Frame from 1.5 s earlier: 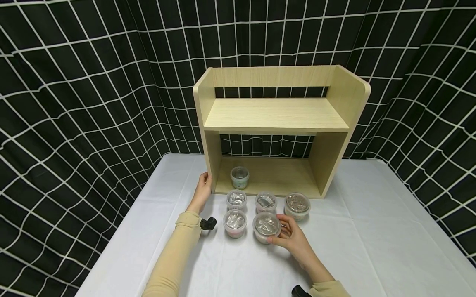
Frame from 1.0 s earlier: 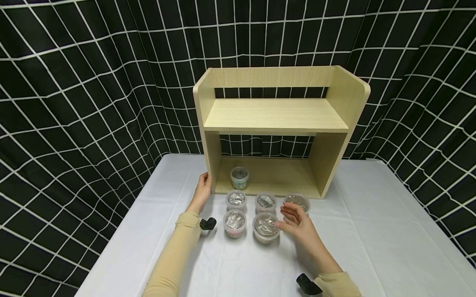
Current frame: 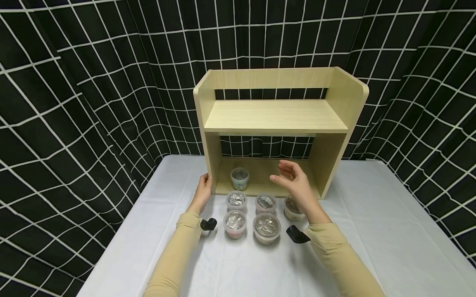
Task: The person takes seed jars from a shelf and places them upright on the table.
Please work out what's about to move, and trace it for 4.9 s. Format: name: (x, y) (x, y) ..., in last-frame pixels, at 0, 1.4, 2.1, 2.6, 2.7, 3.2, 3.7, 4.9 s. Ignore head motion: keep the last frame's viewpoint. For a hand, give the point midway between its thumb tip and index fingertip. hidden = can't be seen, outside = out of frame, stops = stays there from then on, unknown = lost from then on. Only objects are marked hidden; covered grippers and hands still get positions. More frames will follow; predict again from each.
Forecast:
right hand: (281, 169) (257, 162) (251, 170) (251, 173) (252, 174) (251, 175) (246, 179) (245, 178)

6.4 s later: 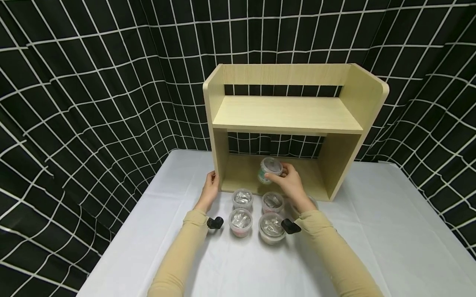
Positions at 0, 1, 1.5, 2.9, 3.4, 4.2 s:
clear seed jar with green label: (270, 170) (290, 193) (300, 204) (305, 231) stops
right hand: (277, 169) (300, 193) (311, 205) (315, 232) stops

